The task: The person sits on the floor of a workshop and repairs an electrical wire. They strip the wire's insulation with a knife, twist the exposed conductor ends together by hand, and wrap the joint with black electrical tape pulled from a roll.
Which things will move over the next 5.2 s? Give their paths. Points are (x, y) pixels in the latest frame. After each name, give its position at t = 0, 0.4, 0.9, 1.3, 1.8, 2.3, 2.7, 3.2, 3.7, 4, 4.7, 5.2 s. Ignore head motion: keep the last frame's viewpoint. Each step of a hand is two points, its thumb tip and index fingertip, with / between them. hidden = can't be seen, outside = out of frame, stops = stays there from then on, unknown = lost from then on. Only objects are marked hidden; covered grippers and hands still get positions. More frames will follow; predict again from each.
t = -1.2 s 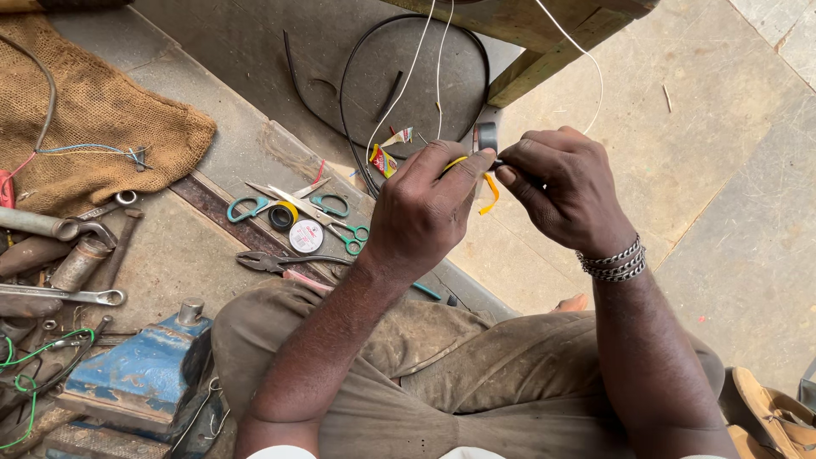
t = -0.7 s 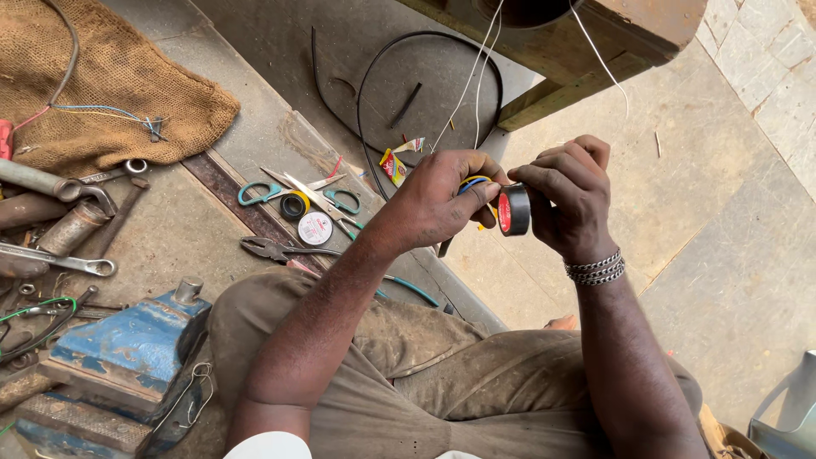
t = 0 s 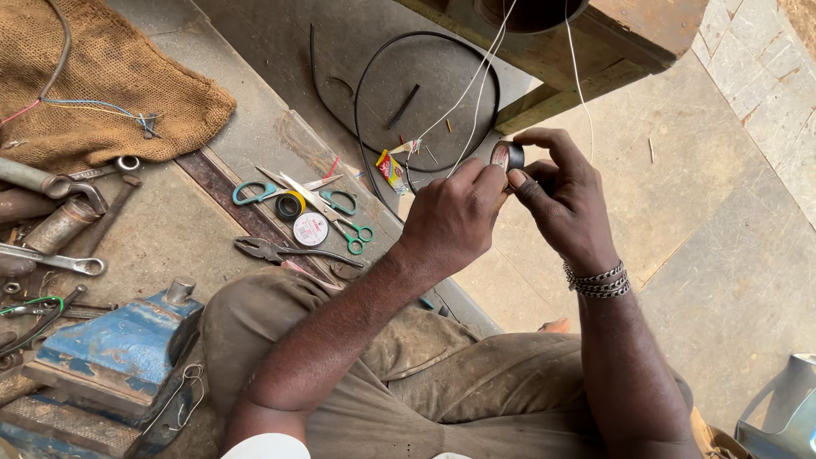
black electrical tape roll: (507, 157) (519, 167) (499, 216) (526, 194) (504, 171) (523, 219) (508, 207) (537, 155) (501, 180) (507, 219) (555, 203) (519, 199)
spliced multicolored electrical wire bundle: (495, 186) (516, 187) (473, 186) (475, 174) (512, 190) (487, 199) (466, 177) (505, 183) (497, 193) (498, 199) (519, 194) (531, 219)
left hand: (505, 194)/(494, 176) (507, 198)/(517, 166) (490, 188)/(496, 182) (498, 175)/(496, 170) (512, 201)/(509, 189) (507, 201)/(500, 201) (485, 179)/(486, 182) (485, 188)/(488, 185) (502, 198)/(507, 185) (496, 204)/(490, 197) (521, 195)/(515, 192) (531, 235)/(539, 209)
right hand: (511, 174)/(521, 142) (530, 191)/(527, 158) (507, 199)/(512, 173) (497, 205)/(545, 186) (520, 162)/(521, 161) (509, 185)/(512, 180) (495, 197)/(494, 191) (522, 182)/(561, 130) (505, 181)/(491, 173) (518, 206)/(517, 196) (526, 208)/(574, 178) (529, 204)/(516, 174)

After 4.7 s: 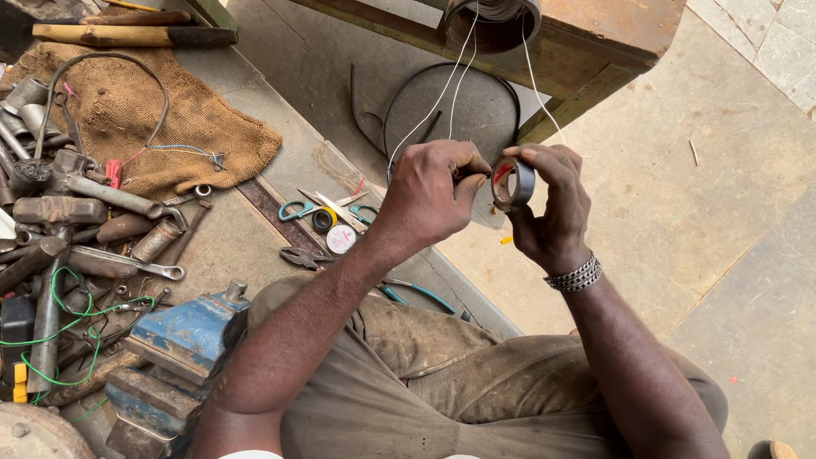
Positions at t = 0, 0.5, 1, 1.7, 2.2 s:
black electrical tape roll: (513, 182) (488, 185) (490, 210) (523, 167) (494, 209)
spliced multicolored electrical wire bundle: (481, 177) (492, 199) (482, 190) (493, 181) (501, 199)
left hand: (482, 178)/(478, 176) (494, 213)/(498, 189) (479, 191)/(483, 183) (491, 185)/(487, 180) (506, 212)/(508, 192)
right hand: (493, 192)/(520, 156) (496, 188)/(485, 163) (506, 192)/(500, 175) (502, 190)/(538, 142) (505, 191)/(503, 190)

